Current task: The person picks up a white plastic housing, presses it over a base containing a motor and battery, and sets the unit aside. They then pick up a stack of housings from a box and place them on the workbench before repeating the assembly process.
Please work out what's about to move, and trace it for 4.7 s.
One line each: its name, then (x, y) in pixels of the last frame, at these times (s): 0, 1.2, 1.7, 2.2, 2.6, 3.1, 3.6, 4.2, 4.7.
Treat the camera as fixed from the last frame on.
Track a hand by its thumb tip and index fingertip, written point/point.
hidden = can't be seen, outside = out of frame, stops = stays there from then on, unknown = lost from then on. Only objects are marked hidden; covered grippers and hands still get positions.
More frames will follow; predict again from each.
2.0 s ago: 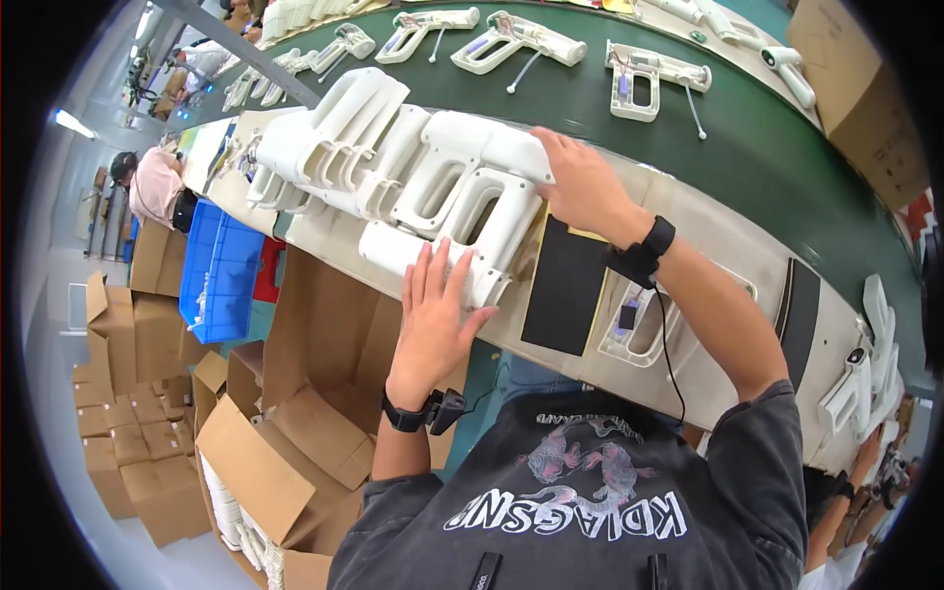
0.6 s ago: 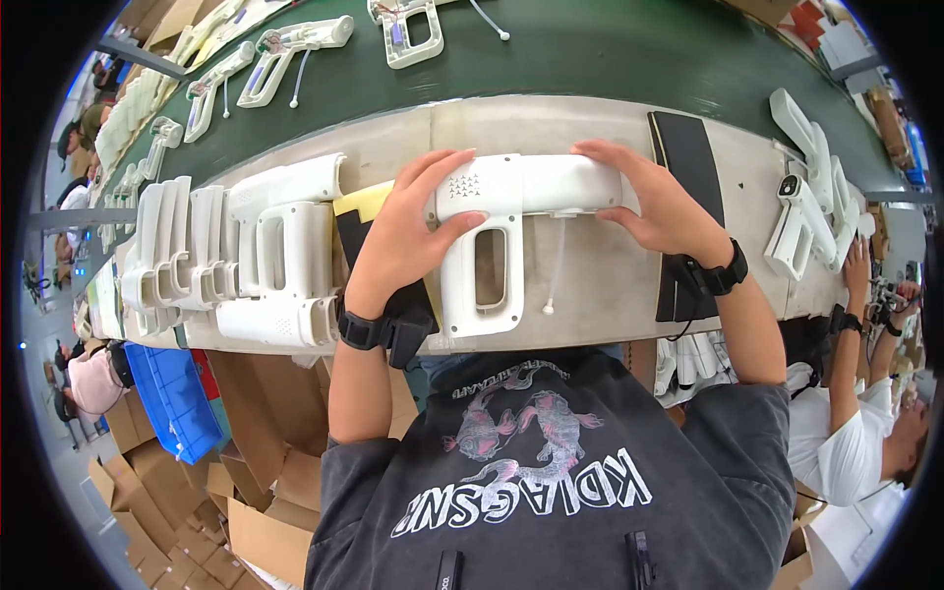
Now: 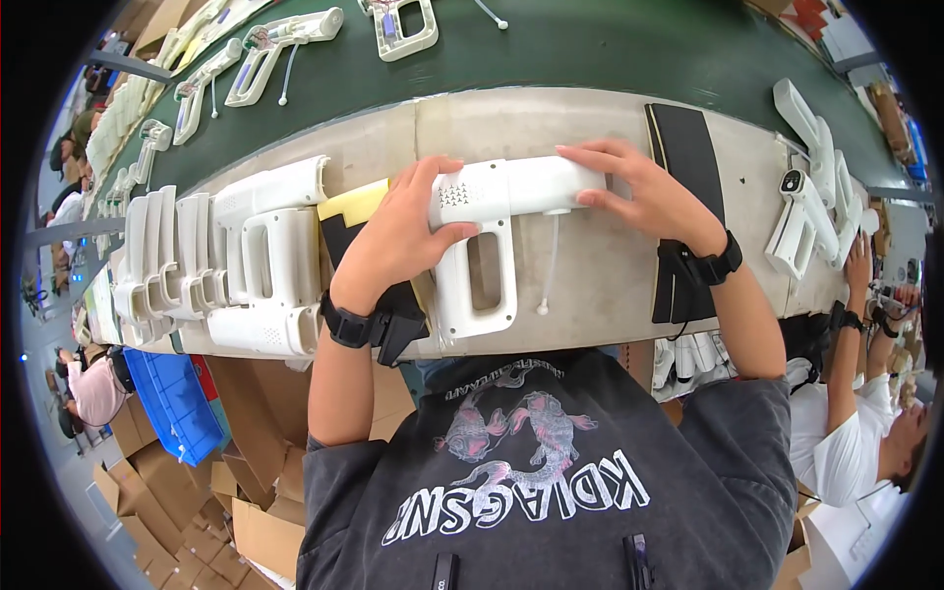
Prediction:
white plastic housing cover: (501, 202) (636, 267) (843, 215) (831, 210) (831, 210) hidden hidden hidden hidden
white base with motor and battery: (509, 215) (583, 274) (827, 214) hidden hidden hidden hidden hidden hidden
white base with motor and battery: (401, 18) (401, 18) (401, 18) (401, 18) outside (487, 116) (479, 210) stops
black foam pad sheet with yellow backing: (348, 229) (348, 229) (348, 229) (348, 229) (348, 229) (348, 229) (348, 229) (387, 303) (444, 394)
left hand: (469, 226)/(458, 165) (592, 302)/(584, 227) (495, 225)/(488, 181) (483, 44)/(416, 23) (482, 26)/(400, 4) (494, 214)/(409, 169) (461, 290)/(404, 257) (400, 329)/(374, 298) (436, 427)/(438, 380)
right hand: (588, 204)/(565, 145) (737, 273)/(731, 220) (852, 267)/(847, 262) (833, 258)/(826, 254) (842, 287)/(840, 285) (692, 233)/(684, 222) (559, 264)/(549, 254) (420, 300)/(389, 280) (468, 339)/(443, 326)

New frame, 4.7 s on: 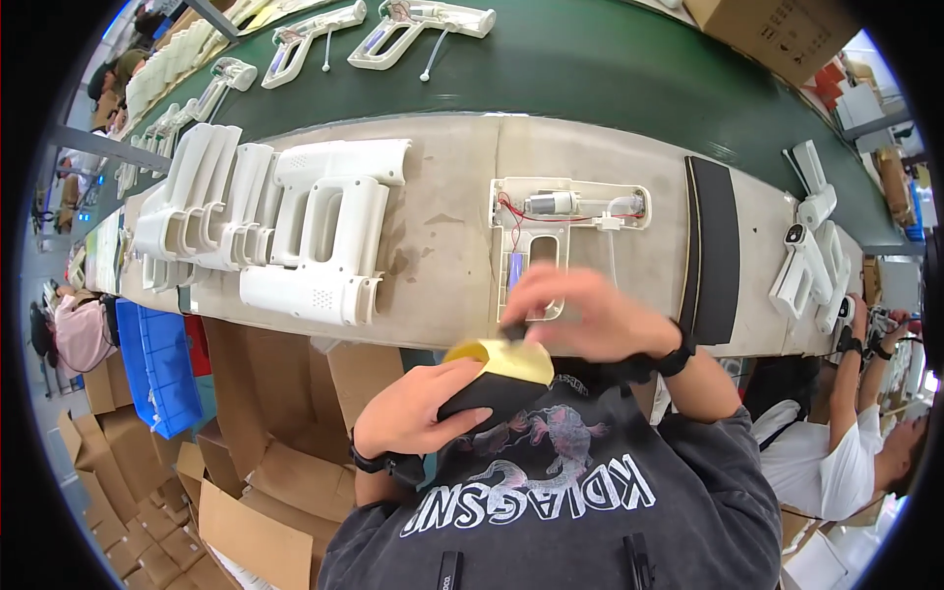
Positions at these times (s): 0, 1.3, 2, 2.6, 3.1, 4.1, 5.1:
white plastic housing cover: (325, 280) (325, 280) (325, 280) (325, 280) (348, 268) (578, 206) (559, 215)
black foam pad sheet with yellow backing: (499, 381) (465, 336) (452, 266) (461, 255) stops
small black foam pad: (515, 327) (553, 201) (553, 201) (553, 201) (553, 201) hidden hidden
small black foam pad: hidden (499, 307) (522, 270) (516, 274) (516, 274) hidden hidden
left hand: (482, 416)/(492, 368) (473, 344)/(454, 306) (441, 255)/(385, 199) (317, 251)/(299, 226) (375, 236)/(310, 188) (490, 267)/(542, 204) (511, 234)/(502, 177)
right hand: (533, 327)/(514, 311) (512, 323)/(497, 292) (544, 281)/(515, 262) (536, 291)/(510, 250) (574, 285)/(555, 264) (664, 227)/(661, 161) (627, 228)/(624, 180)

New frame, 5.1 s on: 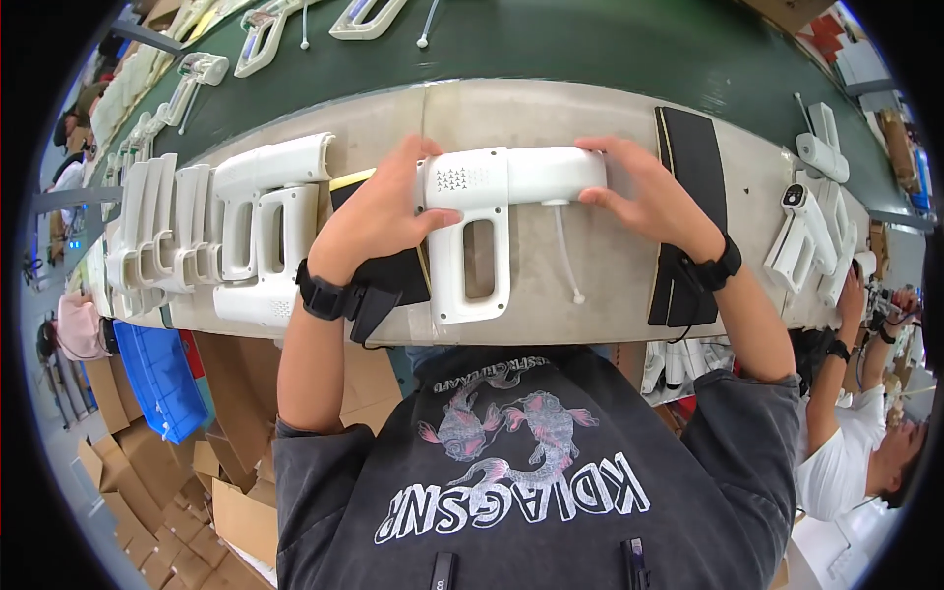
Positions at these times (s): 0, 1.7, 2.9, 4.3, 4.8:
white plastic housing cover: (497, 192) (845, 218) (845, 218) hidden hidden
white base with motor and battery: (504, 205) (845, 231) hidden hidden hidden
black foam pad sheet with yellow backing: (386, 258) (386, 258) (386, 258) (391, 295) (390, 296)
small black foam pad: hidden hidden hidden (563, 165) (529, 184)
left hand: (451, 216)/(438, 154) (439, 29)/(370, 1) (484, 273)/(421, 227) (403, 348)/(381, 294) (400, 335)/(362, 269)
right hand: (588, 196)/(582, 141) (849, 329)/(859, 317) (636, 258)/(637, 250) (571, 180)/(565, 154) (534, 193)/(529, 170)

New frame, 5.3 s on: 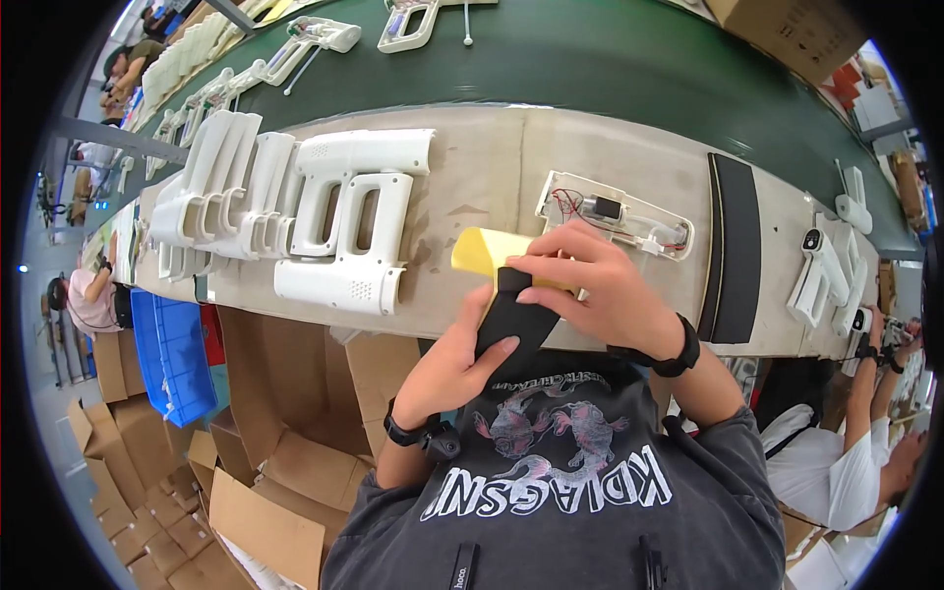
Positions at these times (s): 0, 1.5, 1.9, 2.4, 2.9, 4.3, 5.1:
white plastic housing cover: (350, 274) (322, 278) (448, 322) (630, 252) (626, 215) (813, 236) (861, 264)
white base with motor and battery: (612, 218) (612, 218) (612, 218) (612, 218) (612, 218) (809, 247) (858, 271)
black foam pad sheet with yellow backing: (510, 302) (478, 184) stops
small black foam pad: (513, 279) (548, 265) (548, 265) hidden hidden hidden hidden
left hand: (509, 338)/(494, 276) (410, 240)/(381, 216) (446, 406)/(468, 344) (536, 358)/(563, 349) (575, 224)/(591, 172) (632, 194)/(636, 155) (586, 228)/(590, 208)
right hand: (535, 291)/(518, 258) (608, 269)/(585, 253) (685, 219)/(668, 183) (681, 268)/(677, 205) (673, 256)/(682, 203) (829, 305)/(821, 282) (846, 291)/(847, 290)

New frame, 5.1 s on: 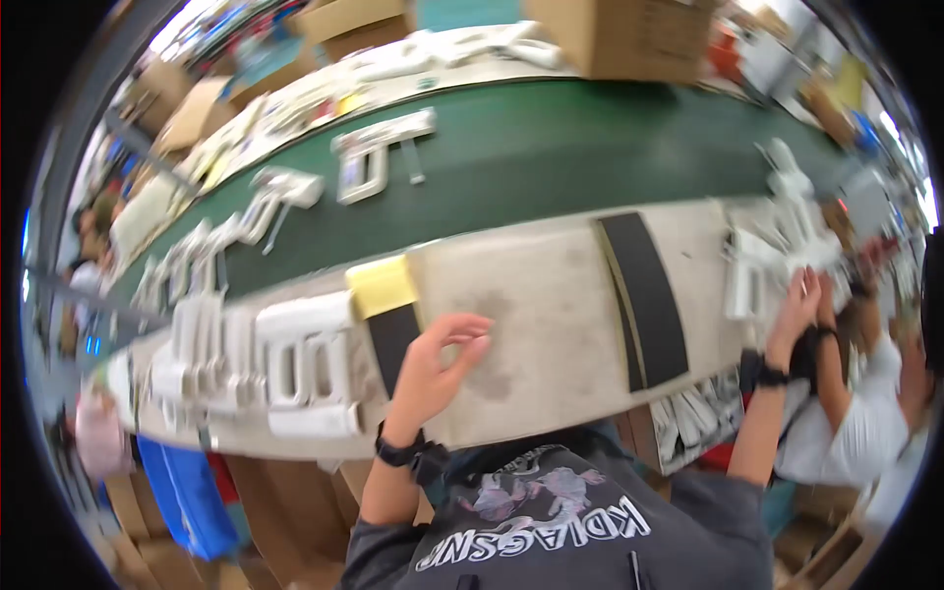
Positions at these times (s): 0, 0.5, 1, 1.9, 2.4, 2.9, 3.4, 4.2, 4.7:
white plastic housing cover: (299, 323) (299, 323) (299, 323) (299, 323) (299, 323) (299, 323) (299, 323) (299, 323) (309, 303)
white base with motor and battery: (379, 147) (379, 147) (426, 143) (500, 308) stops
black foam pad sheet with yellow backing: (389, 317) (389, 317) (394, 364) (446, 407) (441, 406) (438, 405) (440, 435) (399, 364) (399, 364)
small black foam pad: hidden hidden hidden (482, 371) (502, 295) (489, 300) stops
small black foam pad: hidden hidden hidden hidden hidden hidden (465, 411) (474, 365) (462, 363)
left hand: (489, 339)/(489, 321) (454, 375)/(407, 347) (418, 406)/(405, 387) (466, 419)/(464, 389) (455, 440)/(450, 404) (453, 421)/(443, 383) (460, 450)/(455, 418) (356, 370)/(330, 350) (315, 360)/(304, 347)
right hand: (798, 271)/(800, 268) (416, 191)/(408, 176) (437, 217)/(433, 209) (497, 383)/(477, 361) (503, 307)/(497, 292) (496, 318)/(484, 294) (487, 414)/(462, 401) (514, 352)/(471, 351) (521, 334)/(486, 322)

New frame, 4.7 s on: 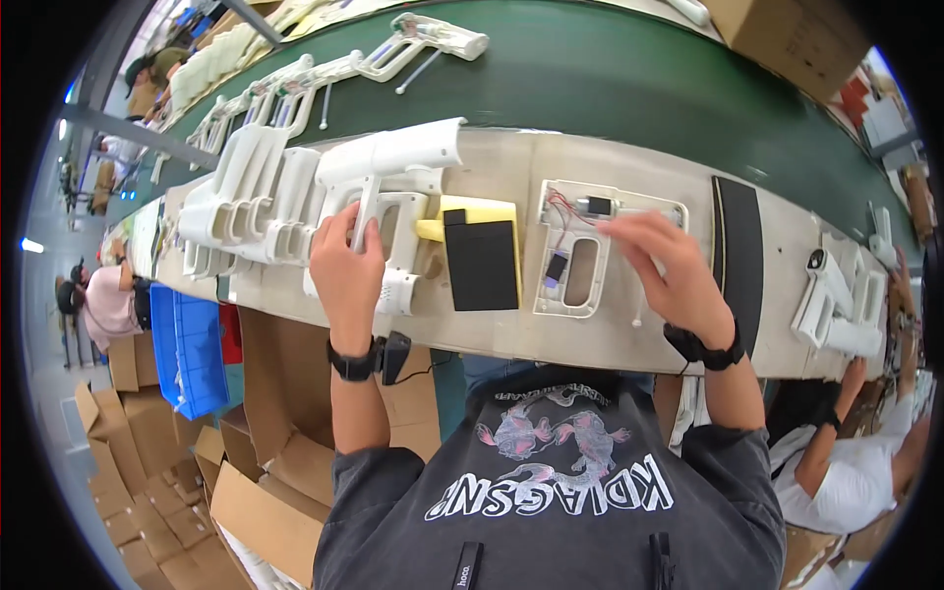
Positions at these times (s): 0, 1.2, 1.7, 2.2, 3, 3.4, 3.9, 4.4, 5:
white plastic housing cover: (383, 159) (611, 214) (612, 214) (630, 226) (852, 298) (851, 288) stops
white base with motor and battery: (597, 221) (597, 221) (614, 230) (622, 244) (844, 302) (847, 285) hidden hidden hidden
white base with motor and battery: (425, 40) (425, 40) (425, 40) (425, 40) (425, 40) (425, 40) (425, 40) (479, 34) (576, 172)
black foam pad sheet with yellow backing: (481, 257) (481, 257) (481, 257) (481, 257) (481, 257) (481, 257) (481, 257) (464, 309) (437, 318)
left hand: (372, 225)/(362, 208) (578, 226)/(579, 175) (574, 230)/(573, 180) (572, 246)/(578, 170) (554, 269)/(564, 248) (526, 256)/(530, 237) (519, 285)/(480, 241) (503, 319)/(488, 303) (437, 302)/(451, 281)
right hand: (626, 254)/(600, 227) (665, 247)/(661, 187) (661, 245)/(656, 190) (677, 257)/(677, 201) (845, 340)/(835, 337) (804, 323)/(806, 319) (526, 124)/(520, 112) (438, 75)/(444, 63) (559, 268)/(556, 252)

